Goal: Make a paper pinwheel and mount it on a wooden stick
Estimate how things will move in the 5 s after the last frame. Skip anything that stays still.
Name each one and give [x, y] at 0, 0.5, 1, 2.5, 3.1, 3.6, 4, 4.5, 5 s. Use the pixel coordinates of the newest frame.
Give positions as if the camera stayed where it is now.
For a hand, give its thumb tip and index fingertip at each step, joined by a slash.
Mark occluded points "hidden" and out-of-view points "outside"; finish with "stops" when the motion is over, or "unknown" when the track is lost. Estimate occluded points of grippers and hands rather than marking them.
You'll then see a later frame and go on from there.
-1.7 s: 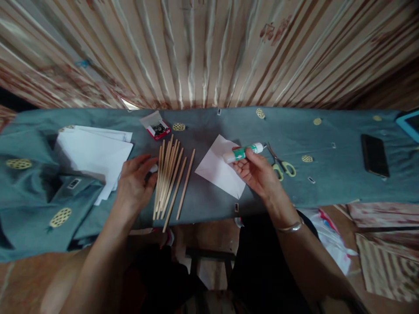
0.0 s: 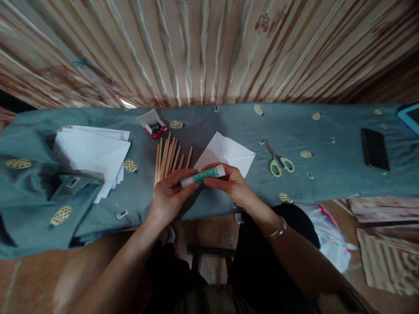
green and white glue stick: [206, 175] [140, 163] stops
white glue cap: [187, 181] [129, 175] stops
left hand: [202, 183]/[197, 174] [140, 170]/[130, 162] [220, 189]/[223, 179] [220, 179]/[224, 176] stops
right hand: [202, 181]/[204, 171] [237, 158]/[235, 156] [240, 175]/[231, 174] [228, 170]/[230, 172] [232, 169]/[225, 167] [234, 171]/[223, 165] [231, 171]/[220, 163] [232, 170]/[222, 163] [234, 164]/[224, 162]

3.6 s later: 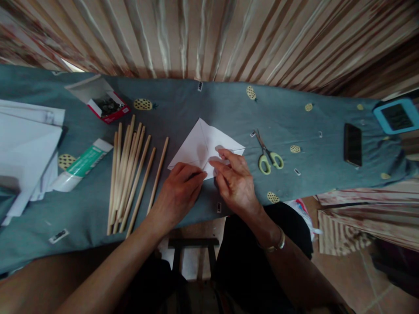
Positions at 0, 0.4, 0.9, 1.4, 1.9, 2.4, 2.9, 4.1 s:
white paper square (pinwheel): [207, 154] [206, 154] [207, 154] [207, 155] [207, 157] [209, 158] [214, 164] [211, 161]
left hand: [202, 181]/[209, 177] [202, 181]/[209, 178] [203, 180]/[207, 178] [203, 181]/[207, 178] [203, 181]/[207, 179] [204, 181]/[207, 178] [188, 171]/[197, 166] [210, 192]/[208, 194]
right hand: [219, 171]/[206, 163] [216, 171]/[203, 161] [217, 169]/[205, 160] [220, 161]/[207, 158] [222, 165]/[206, 163] [233, 148]/[226, 130] unknown

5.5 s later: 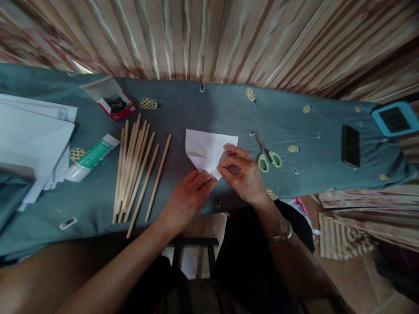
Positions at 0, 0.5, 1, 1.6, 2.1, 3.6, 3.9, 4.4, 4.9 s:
right hand: [220, 167]/[219, 170] [220, 167]/[219, 169] [220, 167]/[209, 165] [217, 171]/[205, 162] [228, 164]/[213, 155] [234, 165]/[227, 162] [236, 175]/[222, 171] [220, 177]/[218, 177] [211, 168]/[212, 169]

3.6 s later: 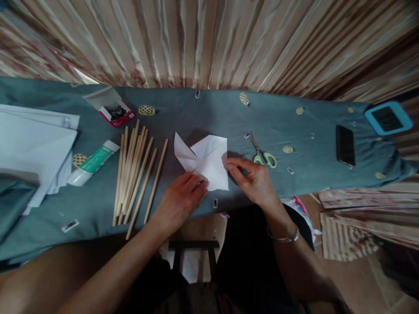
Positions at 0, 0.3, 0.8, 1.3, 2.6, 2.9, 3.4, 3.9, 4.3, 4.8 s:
white paper square (pinwheel): [205, 161] [204, 160] [202, 160] [200, 157] stops
right hand: [229, 167]/[223, 164] [231, 176]/[218, 173] [216, 178]/[214, 179] [208, 170]/[209, 171] [206, 167]/[207, 169] [206, 167]/[205, 169] [205, 168]/[198, 168] [207, 175]/[194, 166] [209, 177]/[197, 164] [206, 174]/[195, 163]

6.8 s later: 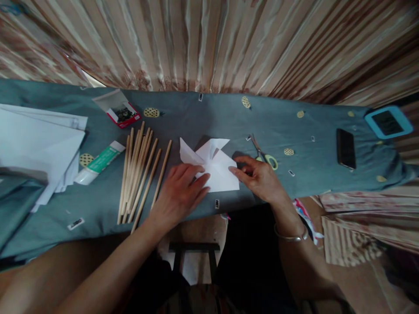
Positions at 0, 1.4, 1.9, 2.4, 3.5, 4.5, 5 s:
left hand: [205, 185]/[208, 177] [211, 192]/[211, 188] [209, 194]/[215, 187] [208, 192]/[214, 187] [209, 193]/[214, 186] [189, 180]/[191, 175] [189, 172]/[190, 164]
right hand: [230, 169]/[232, 162] [219, 171]/[217, 173] [214, 168]/[212, 171] [212, 168]/[211, 170] [212, 168]/[206, 170] [213, 179]/[205, 170] [218, 175]/[205, 168]

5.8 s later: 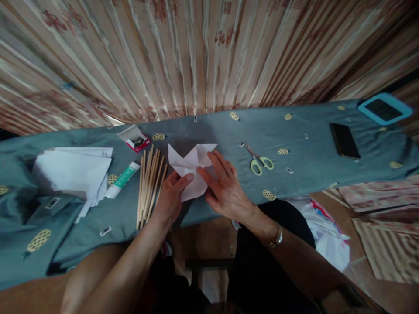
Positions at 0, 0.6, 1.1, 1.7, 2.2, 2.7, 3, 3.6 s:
white paper square (pinwheel): [194, 169] [187, 171] [185, 172] [186, 172] [184, 172] [184, 172] [185, 172] [200, 176]
left hand: [196, 173]/[195, 166] [194, 171]/[191, 166] [194, 173]/[189, 167] [193, 173]/[189, 168] [193, 173]/[189, 168] [194, 175]/[189, 168] [194, 175]/[189, 167] [201, 181]/[197, 173]
right hand: [210, 189]/[197, 171] [205, 193]/[190, 171] [203, 195]/[189, 171] [193, 207]/[189, 173] [193, 208]/[189, 174] [195, 207]/[190, 174] [195, 206]/[190, 173] [211, 176]/[211, 174]

